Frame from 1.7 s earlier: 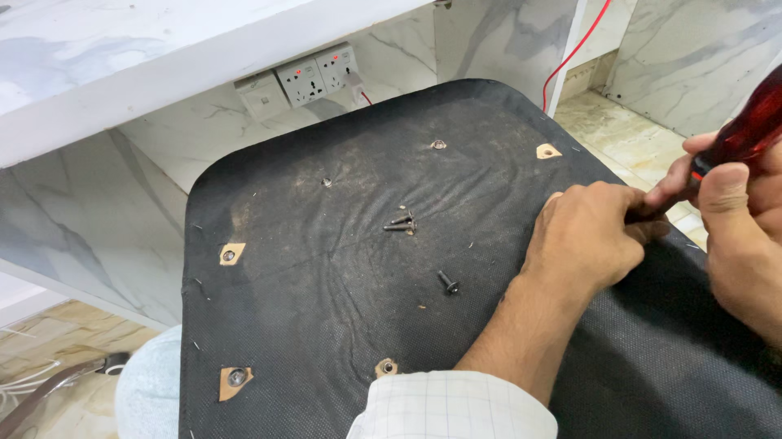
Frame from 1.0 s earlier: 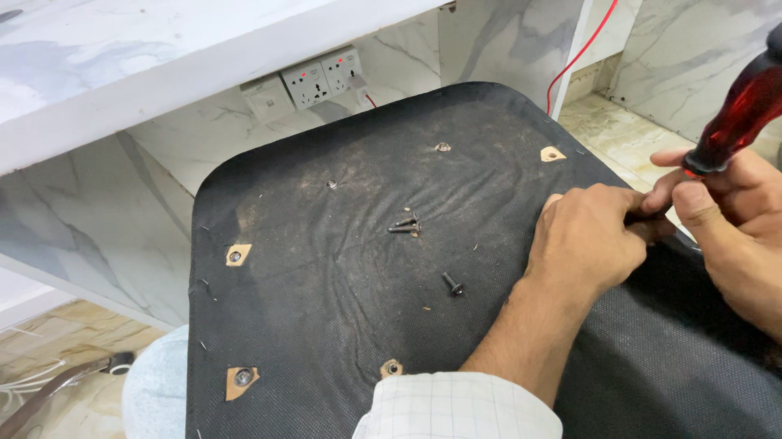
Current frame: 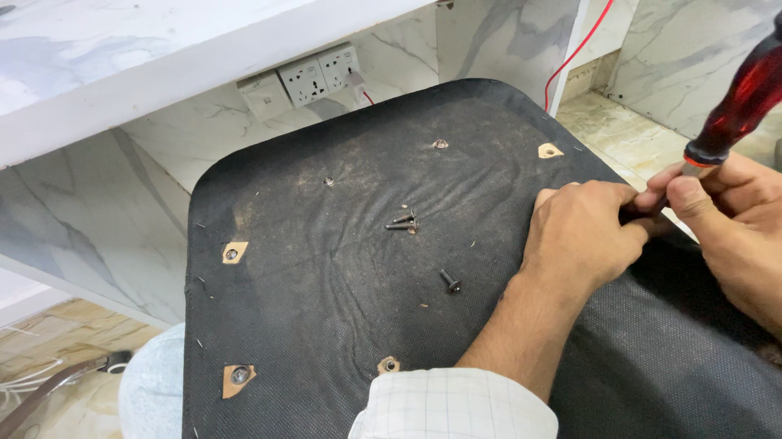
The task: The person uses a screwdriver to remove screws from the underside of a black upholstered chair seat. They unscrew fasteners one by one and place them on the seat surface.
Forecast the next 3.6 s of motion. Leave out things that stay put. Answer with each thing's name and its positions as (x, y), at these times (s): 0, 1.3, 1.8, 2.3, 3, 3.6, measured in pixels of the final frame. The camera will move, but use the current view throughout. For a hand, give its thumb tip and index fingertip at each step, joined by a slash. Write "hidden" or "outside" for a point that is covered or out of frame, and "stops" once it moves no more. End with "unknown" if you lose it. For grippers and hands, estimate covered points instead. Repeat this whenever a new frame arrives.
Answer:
right hand: (674, 178)/(658, 185) (679, 175)/(661, 184) (685, 174)/(652, 182) (685, 175)/(658, 174) (690, 181)/(674, 177) (676, 182)/(663, 181)

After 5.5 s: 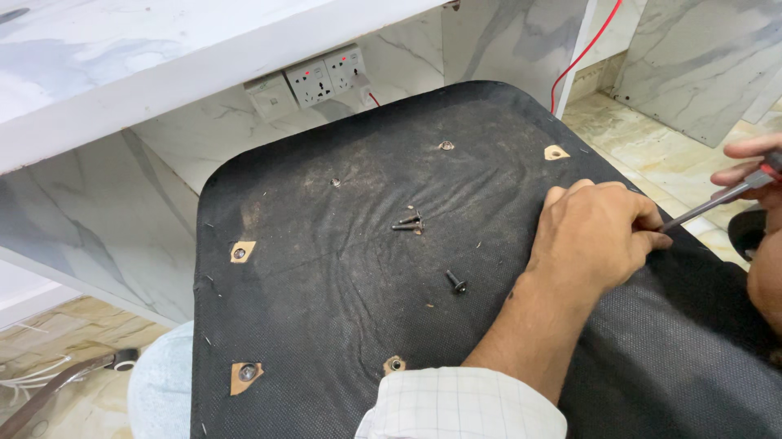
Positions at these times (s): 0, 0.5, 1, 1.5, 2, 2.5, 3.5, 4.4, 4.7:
red-handled screwdriver: (770, 169) (758, 155) (772, 154) (762, 152) (766, 157) (771, 158) (756, 157) stops
left hand: (669, 241)/(657, 232) (666, 236)/(656, 226) (681, 222)/(660, 185) (673, 238)/(650, 224) (671, 242)/(650, 231) (674, 240)/(654, 230) (666, 229)/(656, 227) stops
right hand: (780, 168)/(742, 166) (780, 153)/(732, 152) (776, 164)/(747, 162) outside/(735, 167) outside/(736, 172) outside/(741, 171) (777, 157)/(735, 163) (767, 158)/(725, 176) outside/(735, 129)

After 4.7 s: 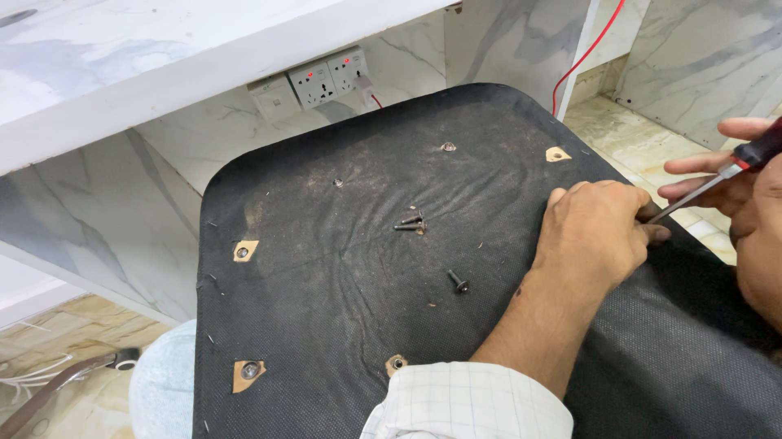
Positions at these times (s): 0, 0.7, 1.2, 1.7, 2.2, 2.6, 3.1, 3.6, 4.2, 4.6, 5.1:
red-handled screwdriver: (754, 155) (763, 151) (746, 158) (745, 150) (757, 155) (750, 154) (759, 161) (735, 156) (748, 164) (754, 156) (757, 155)
right hand: outside/(732, 127) (747, 157)/(703, 173) (763, 172)/(720, 181) (776, 160)/(725, 152) outside/(746, 127) (778, 162)/(739, 133) outside/(745, 135) (760, 166)/(729, 150) (778, 159)/(726, 171) (781, 155)/(733, 161) outside/(737, 157)

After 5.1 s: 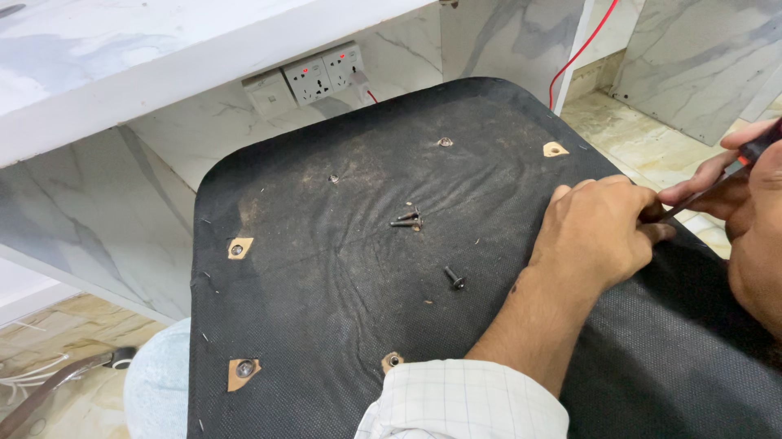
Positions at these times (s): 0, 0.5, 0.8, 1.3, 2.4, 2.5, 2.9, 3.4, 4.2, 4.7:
red-handled screwdriver: (756, 150) (762, 156) (755, 197) (754, 158) (742, 153) (737, 146) (738, 153) (750, 154) (738, 152) (751, 143)
left hand: (673, 231)/(655, 220) (670, 234)/(652, 219) (676, 238)/(657, 225) (672, 236)/(650, 222) (674, 231)/(641, 223) (675, 227)/(649, 225) (677, 231)/(647, 219) (685, 229)/(648, 223) (685, 229)/(650, 221) (690, 217)/(647, 219)
right hand: outside/(736, 152) (780, 144)/(728, 141) (778, 148)/(714, 181) outside/(727, 137) (774, 153)/(713, 125) (762, 158)/(717, 123) (775, 150)/(715, 142) outside/(714, 132) (767, 146)/(704, 147) (765, 152)/(726, 119)

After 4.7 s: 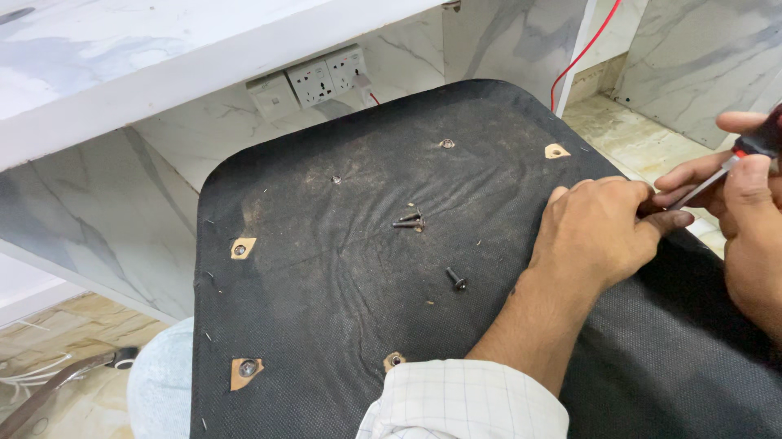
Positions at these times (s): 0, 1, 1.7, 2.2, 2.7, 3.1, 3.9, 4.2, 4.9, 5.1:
red-handled screwdriver: (751, 145) (756, 158) (753, 154) (755, 154) (750, 154) (745, 158) (759, 159) (758, 157) (731, 152) (741, 148)
left hand: (690, 219)/(648, 220) (681, 226)/(655, 216) (683, 220)/(653, 219) (655, 235)/(655, 220) (656, 236)/(657, 225) (674, 228)/(657, 219) (673, 233)/(656, 222) (677, 231)/(661, 220) (666, 221)/(643, 211) (666, 223)/(650, 213)
right hand: (765, 154)/(727, 121) outside/(733, 144) outside/(729, 124) outside/(740, 127) outside/(726, 139) (767, 152)/(706, 182) outside/(734, 166) outside/(736, 158) (767, 150)/(709, 125) (737, 147)/(683, 175)

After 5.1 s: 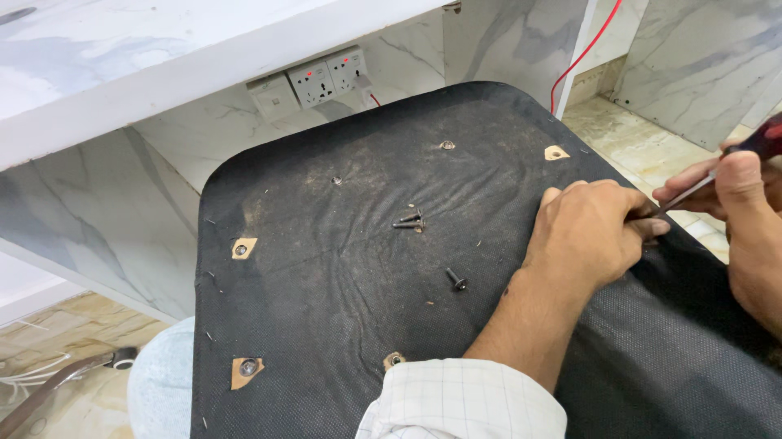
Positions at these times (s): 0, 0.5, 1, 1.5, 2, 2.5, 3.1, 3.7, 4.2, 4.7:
red-handled screwdriver: (742, 150) (731, 154) (719, 147) (719, 145) (723, 145) (715, 140) (710, 148) (719, 156) stops
right hand: (738, 148)/(684, 176) (768, 161)/(723, 149) (748, 165)/(710, 141) (697, 176)/(676, 171) (683, 175)/(667, 175) (692, 178)/(662, 169) (677, 180)/(666, 176) (669, 187)/(668, 185) (669, 187)/(671, 184) (674, 181)/(671, 177)

